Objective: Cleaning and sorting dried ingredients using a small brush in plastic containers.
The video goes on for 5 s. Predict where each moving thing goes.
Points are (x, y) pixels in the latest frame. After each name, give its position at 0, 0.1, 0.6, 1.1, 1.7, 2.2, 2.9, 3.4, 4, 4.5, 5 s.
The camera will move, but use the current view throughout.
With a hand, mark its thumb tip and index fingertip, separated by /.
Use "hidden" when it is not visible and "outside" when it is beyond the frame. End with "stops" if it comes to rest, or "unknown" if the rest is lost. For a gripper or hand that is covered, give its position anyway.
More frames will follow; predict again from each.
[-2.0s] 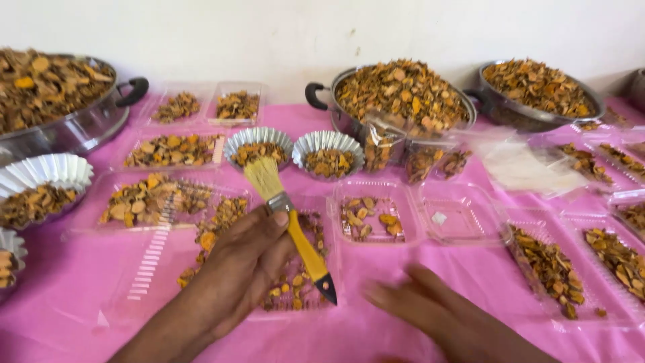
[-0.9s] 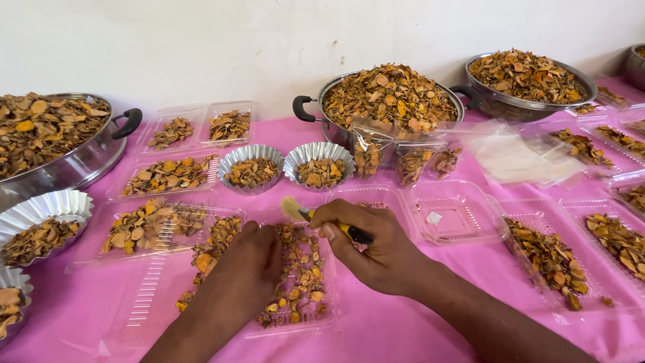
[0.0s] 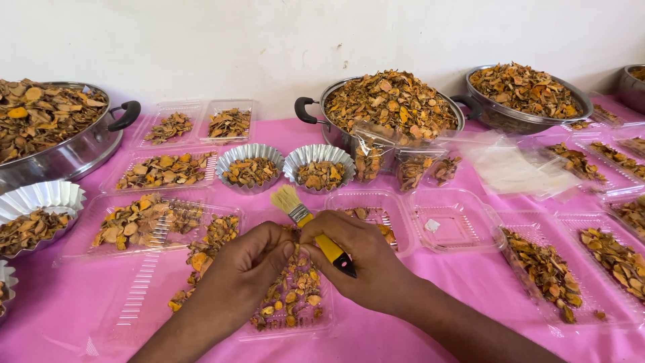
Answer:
yellow-handled paintbrush: (314, 230) (316, 232) (310, 243) (326, 251) (312, 234) (322, 241) (332, 239) (333, 224) (340, 219) (332, 228) (340, 222)
dried turmeric slice: (296, 242) (296, 245) (293, 253) (264, 231) (281, 244) (290, 244) hidden hidden hidden hidden hidden
left hand: (292, 246)/(295, 261) (291, 248)/(291, 263) (292, 256)/(285, 273) (263, 230)/(258, 247) (279, 239)/(270, 262) (287, 249)/(283, 266) (258, 234)/(268, 231) (289, 249)/(293, 258) (275, 290)/(268, 295) (282, 271)/(284, 273) (298, 259)/(296, 263)
right hand: (302, 249)/(303, 247) (303, 248)/(304, 245) (298, 256)/(300, 256) (324, 254)/(304, 240) (288, 271)/(284, 239) (298, 245)/(292, 240) (339, 240)/(313, 231) (310, 235)/(310, 239) (332, 250)/(306, 248) (317, 268)/(325, 276) (304, 246)/(304, 251)

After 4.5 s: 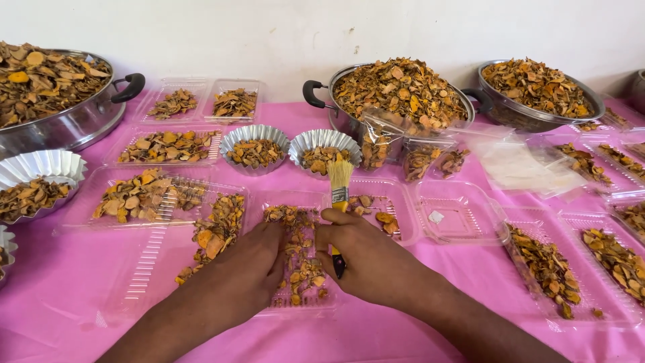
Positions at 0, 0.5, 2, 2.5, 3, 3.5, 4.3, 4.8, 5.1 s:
yellow-handled paintbrush: (339, 214) (350, 206) (347, 233) (334, 214) (355, 224) (370, 187) (338, 213) (335, 218) (339, 197)
dried turmeric slice: hidden (307, 236) (280, 217) (306, 232) (281, 223) (292, 214) hidden hidden hidden
left hand: (286, 254)/(287, 256) (303, 243)/(301, 246) (275, 219)/(273, 225) (299, 234)/(297, 251) (283, 219)/(274, 240) (281, 228)/(285, 220) (304, 277)/(287, 293) (305, 271)/(301, 267) (296, 239)/(299, 249)
right hand: (322, 252)/(329, 261) (311, 229)/(311, 234) (347, 238)/(335, 246) (314, 233)/(310, 226) (366, 223)/(338, 216) (369, 191)/(347, 181) (327, 252)/(311, 250) (320, 259)/(321, 264) (313, 244)/(308, 242)

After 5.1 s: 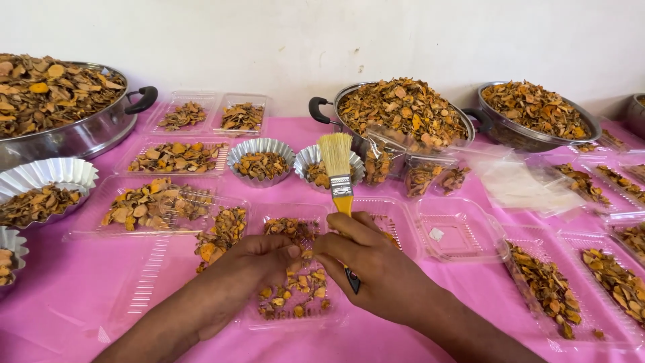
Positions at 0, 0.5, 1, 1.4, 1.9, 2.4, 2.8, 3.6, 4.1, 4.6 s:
yellow-handled paintbrush: (344, 210) (345, 248) (359, 214) (376, 188) (350, 210) (345, 214) (330, 290) (320, 184) (292, 201) (323, 194)
dried turmeric slice: (306, 254) (284, 233) (293, 226) hidden hidden hidden hidden hidden hidden hidden
left hand: (300, 250)/(303, 260) (279, 234)/(274, 245) (283, 226)/(283, 237) (310, 262)/(310, 251) (314, 296)/(322, 273) (268, 259)/(283, 249) (275, 269)/(281, 248) (260, 265)/(276, 256) (260, 275)/(271, 254) (266, 268)/(276, 256)
right hand: (318, 255)/(313, 253) (361, 239)/(332, 241) (355, 219)/(330, 214) (347, 220)/(351, 226) (328, 249)/(315, 243) (331, 246)/(316, 248) (347, 355)/(337, 359) (308, 230)/(296, 230) (299, 243)/(304, 254) (315, 243)/(320, 251)

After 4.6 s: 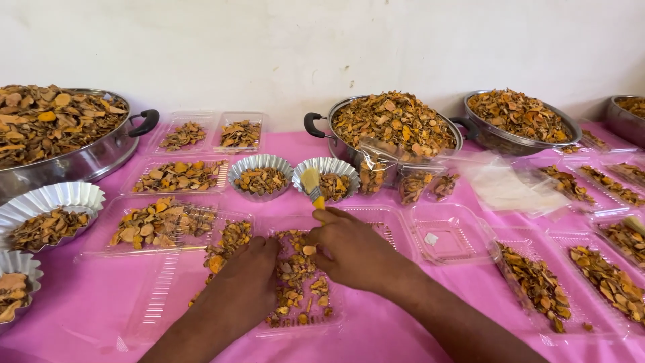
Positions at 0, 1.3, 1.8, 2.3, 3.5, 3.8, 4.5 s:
yellow-handled paintbrush: (321, 207) (345, 224) (350, 237) (352, 244) (350, 223) (338, 231) (339, 241)
dried turmeric slice: (309, 250) (272, 239) (278, 237) (283, 235) hidden hidden hidden
left hand: (270, 280)/(279, 268) (271, 253)/(252, 255) (278, 248)/(267, 258) (278, 233)/(270, 257) (279, 278)/(289, 274) (283, 258)/(284, 270) (291, 244)/(286, 264)
right hand: (316, 253)/(321, 260) (344, 219)/(338, 211) (331, 229)/(319, 227) (332, 231)/(323, 227) (344, 245)/(321, 217) (326, 237)/(309, 233) (311, 247)/(317, 254)

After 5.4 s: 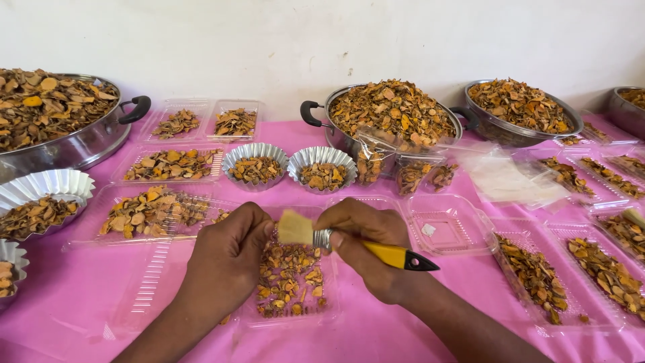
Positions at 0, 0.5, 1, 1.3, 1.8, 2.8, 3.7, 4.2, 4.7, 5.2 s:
yellow-handled paintbrush: (355, 245) (322, 239) (315, 243) (316, 240) (317, 244) (335, 238) (323, 268) (334, 257) (344, 252) (356, 198)
dried turmeric slice: hidden hidden hidden hidden hidden hidden (267, 230) (268, 228) (268, 217) (332, 192)
left hand: (269, 225)/(262, 245) (267, 244)/(264, 256) (269, 262)/(271, 259) (271, 254)/(265, 273) (279, 289)/(287, 286) (278, 239)/(268, 251) (265, 221)/(264, 244) (272, 221)/(282, 235) (259, 224)/(260, 217) (295, 259)/(295, 244)
right hand: (333, 237)/(319, 231) (304, 240)/(294, 228) (303, 252)/(295, 252) (308, 247)/(293, 249) (307, 248)/(290, 235) (314, 245)/(313, 233) (314, 262)/(311, 266) (320, 253)/(311, 247) (331, 244)/(317, 241) (332, 201)/(329, 195)

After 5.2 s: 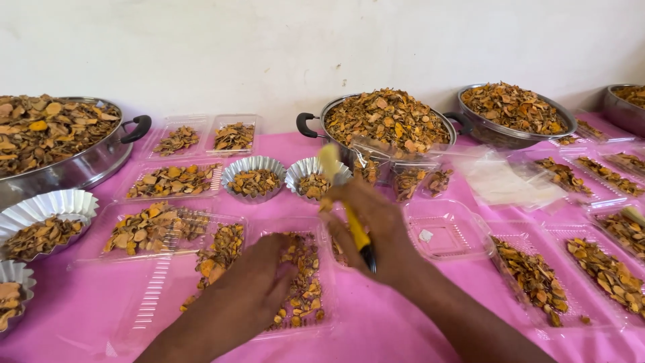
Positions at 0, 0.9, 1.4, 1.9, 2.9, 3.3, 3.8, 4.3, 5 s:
yellow-handled paintbrush: (349, 210) (313, 250) (305, 260) (319, 242) (310, 245) (322, 242) (318, 260) (316, 227) (345, 203)
dried turmeric slice: hidden hidden hidden hidden (289, 256) (257, 245) (258, 243) (286, 246) hidden
left hand: (294, 271)/(294, 256) (294, 288)/(290, 260) (263, 282)/(269, 272) (282, 277)/(284, 282) (284, 254)/(285, 264) (263, 241)/(255, 254) (256, 237)/(258, 253) (278, 244)/(275, 262) (301, 303)/(294, 283)
right hand: (325, 214)/(323, 208) (310, 259)/(305, 254) (308, 267)/(294, 267) (316, 251)/(305, 243) (293, 256)/(293, 258) (323, 246)/(309, 239) (316, 259)/(306, 257) (307, 239)/(291, 237) (335, 220)/(329, 221)

